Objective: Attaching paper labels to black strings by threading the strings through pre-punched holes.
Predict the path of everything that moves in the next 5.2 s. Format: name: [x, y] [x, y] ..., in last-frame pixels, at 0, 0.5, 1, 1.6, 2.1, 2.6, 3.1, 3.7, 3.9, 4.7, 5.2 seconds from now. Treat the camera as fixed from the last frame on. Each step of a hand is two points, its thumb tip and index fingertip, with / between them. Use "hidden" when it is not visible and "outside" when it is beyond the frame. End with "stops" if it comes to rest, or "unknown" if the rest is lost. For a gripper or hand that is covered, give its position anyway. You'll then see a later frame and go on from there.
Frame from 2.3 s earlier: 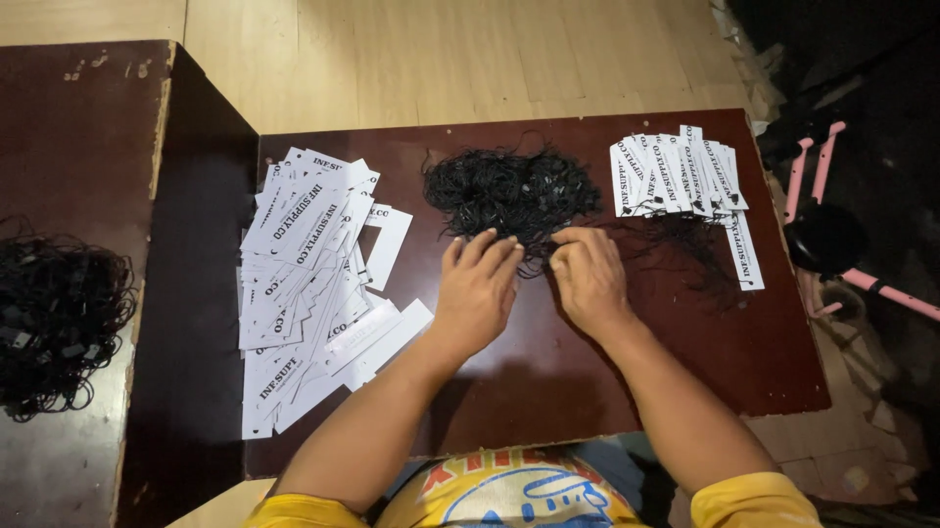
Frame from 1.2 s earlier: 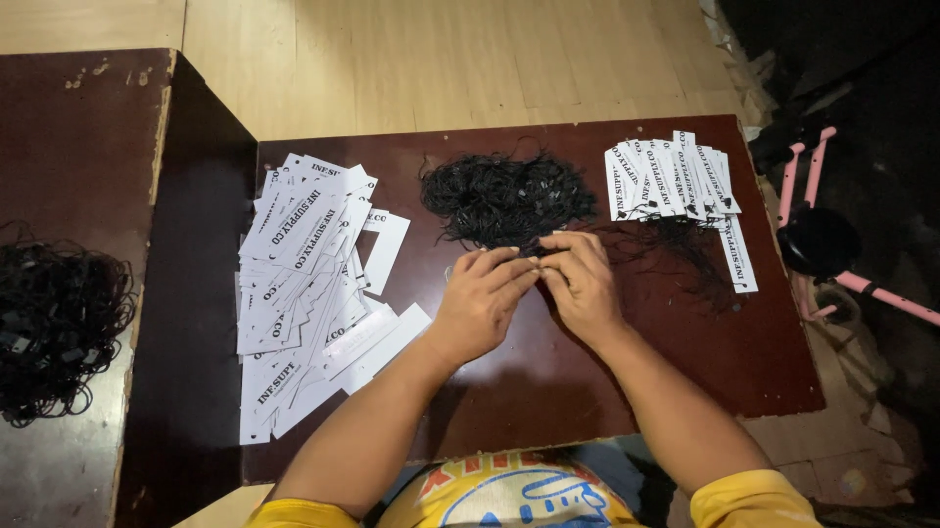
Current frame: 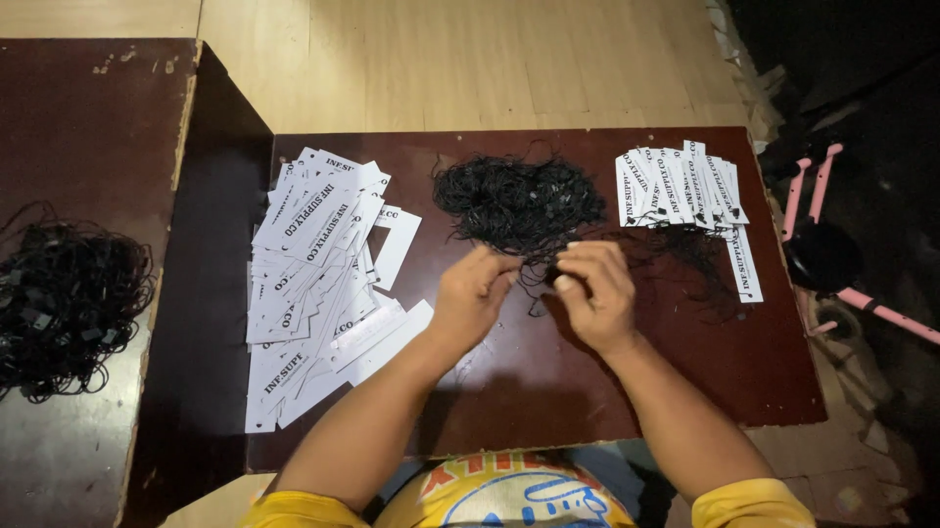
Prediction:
white printed paper label: hidden hidden hidden hidden hidden [301, 239] [354, 232] [490, 263] [517, 255] [503, 292] [503, 293]
thin black string: [538, 273] [523, 298] [520, 290] [470, 325] [445, 306] [446, 309] [449, 306] [503, 277] [519, 267] [521, 258] [518, 253]
left hand: [516, 273]/[519, 267] [531, 292]/[533, 265] [509, 273]/[511, 254] [334, 237]/[317, 239] [331, 244]/[309, 241] [315, 236]/[325, 257] [353, 259]/[349, 227] [480, 283]/[496, 249] [504, 267]/[521, 248] [503, 272]/[512, 249] [506, 275]/[514, 250]
right hand: [557, 272]/[557, 267] [528, 301]/[528, 299] [530, 289]/[530, 298] [485, 339]/[485, 340] [460, 314]/[462, 318] [461, 309]/[464, 316] [463, 300]/[464, 309] [514, 266]/[515, 275] [528, 252]/[528, 264] [522, 255]/[523, 267] [522, 253]/[525, 259]

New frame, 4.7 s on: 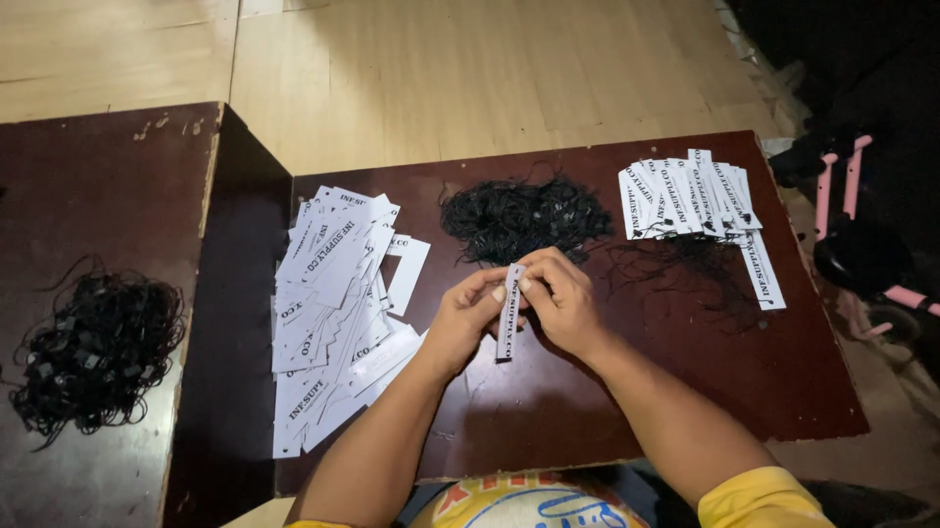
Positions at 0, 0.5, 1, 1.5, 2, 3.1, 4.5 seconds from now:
white printed paper label: [508, 312] [508, 314] [490, 330] [497, 334] [501, 334] [510, 249] [542, 222]
thin black string: [523, 279] [520, 274] [507, 281] [507, 281] [506, 283] [507, 291] [504, 277]
left hand: [506, 293]/[515, 270] [510, 296]/[517, 271] [504, 290]/[509, 289] [500, 290]/[503, 292] [500, 292]/[503, 298] [469, 270]/[467, 276] [459, 269]/[455, 280]
right hand: [524, 276]/[526, 288] [524, 273]/[527, 280] [511, 291]/[513, 297] [509, 292]/[513, 297] [509, 292]/[511, 299] [529, 273]/[533, 271] [549, 253]/[550, 252]

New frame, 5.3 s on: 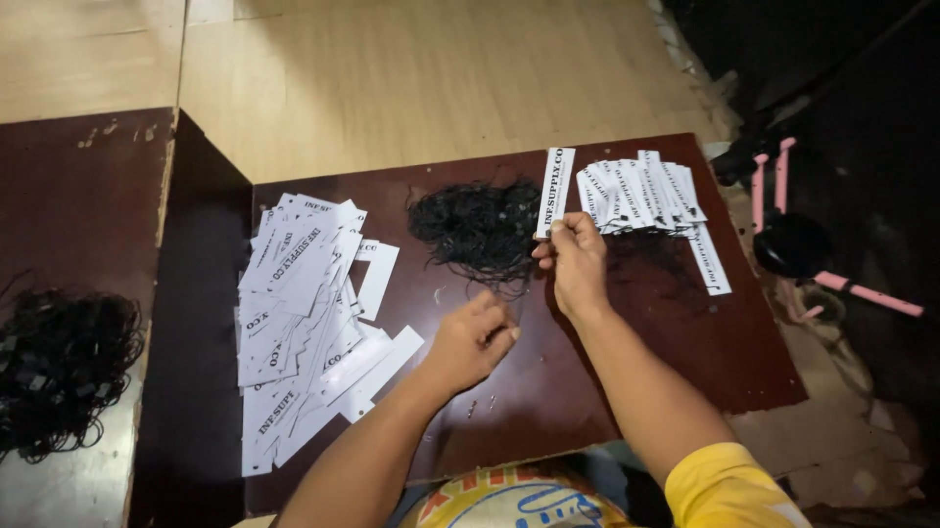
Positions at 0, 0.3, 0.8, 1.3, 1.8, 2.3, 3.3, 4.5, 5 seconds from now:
white printed paper label: [555, 192] [585, 207] [716, 245] [715, 255] [701, 262] stops
thin black string: [526, 287] [549, 305] [649, 298] [660, 311] [657, 314] hidden hidden hidden hidden
left hand: [519, 327]/[512, 330] [529, 347]/[523, 348] [509, 321]/[516, 316] [497, 318]/[507, 314] [498, 320]/[505, 314] [504, 314]/[508, 310] [485, 287]/[490, 274] [497, 298]/[492, 300] [493, 299]/[493, 294]
right hand: [556, 226]/[554, 226] [589, 242]/[590, 239] [715, 280]/[717, 275] [727, 291]/[732, 286] [734, 293]/[738, 278] [679, 277]/[683, 264] [540, 267]/[540, 259] [499, 303]/[497, 288] [524, 277]/[523, 283]

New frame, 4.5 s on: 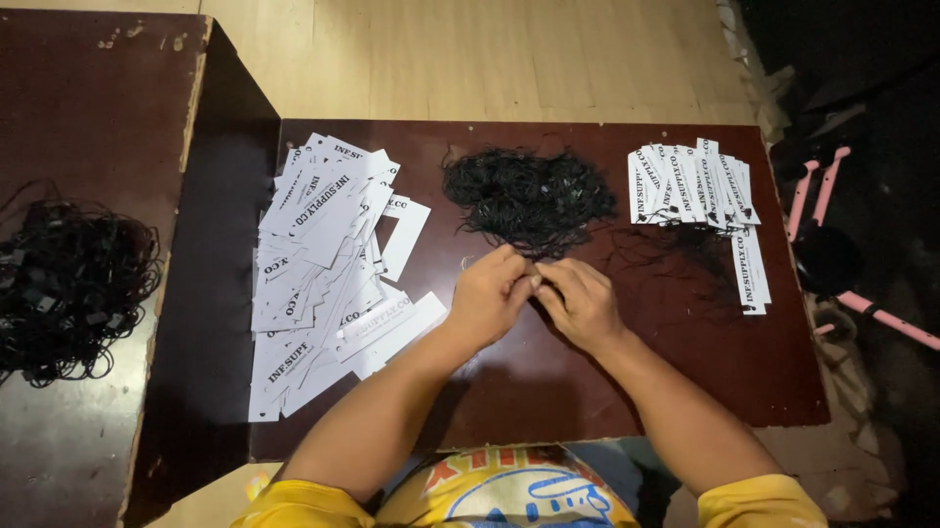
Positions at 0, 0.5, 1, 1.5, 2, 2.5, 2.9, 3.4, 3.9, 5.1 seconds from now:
thin black string: [533, 271] [544, 270] [546, 251] [541, 243] [548, 249] [534, 299] [538, 306] [528, 293] [502, 289] [475, 269]
left hand: [534, 278]/[528, 279] [528, 278]/[528, 273] [497, 247]/[502, 244] [477, 231]/[484, 225] [499, 247]/[498, 232] [535, 298]/[539, 271] [532, 297]/[548, 257] [478, 238]/[473, 224] [375, 233]/[354, 227] [403, 244]/[399, 227]
right hand: [536, 283]/[536, 268] [566, 260]/[564, 266] [605, 246]/[599, 252] [619, 243]/[613, 245] [615, 250]/[601, 261] [535, 302]/[540, 289] [539, 303]/[539, 302] [545, 285]/[542, 296] [512, 296]/[512, 301] [484, 265]/[485, 271]

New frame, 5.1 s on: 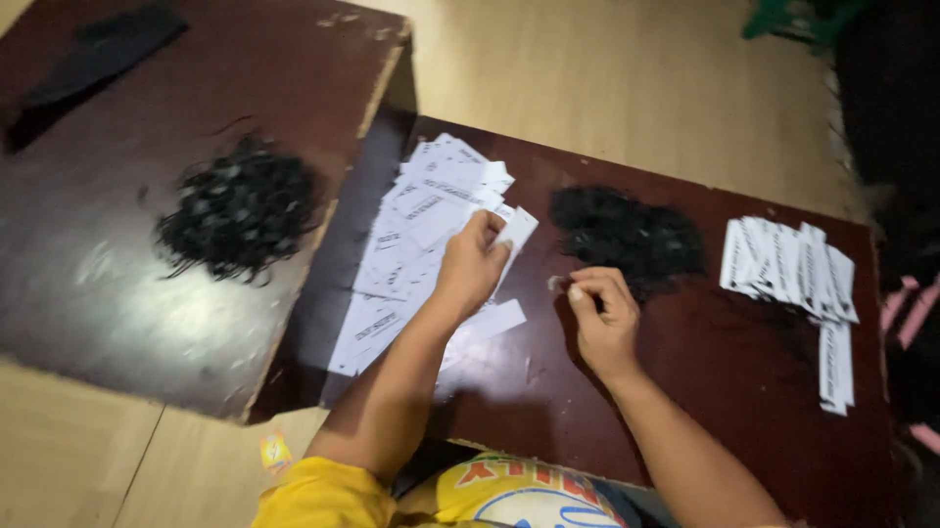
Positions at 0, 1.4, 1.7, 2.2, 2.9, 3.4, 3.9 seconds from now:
white printed paper label: [495, 227] [576, 298] [565, 301] [560, 314] [546, 325] [551, 319] [554, 277]
thin black string: [566, 287] [607, 274] [604, 274] [594, 280] [575, 286] [572, 291] [572, 303]
left hand: [507, 248]/[505, 231] [575, 311]/[585, 277] [568, 299]/[579, 273] [561, 278]/[578, 279] [565, 291]/[565, 292] [568, 288]/[565, 297] [561, 279]/[553, 284]
right hand: [575, 286]/[575, 291] [608, 276]/[605, 283] [608, 276]/[606, 284] [595, 285]/[596, 292] [581, 294]/[583, 301] [578, 296]/[578, 295] [583, 292]/[589, 295]

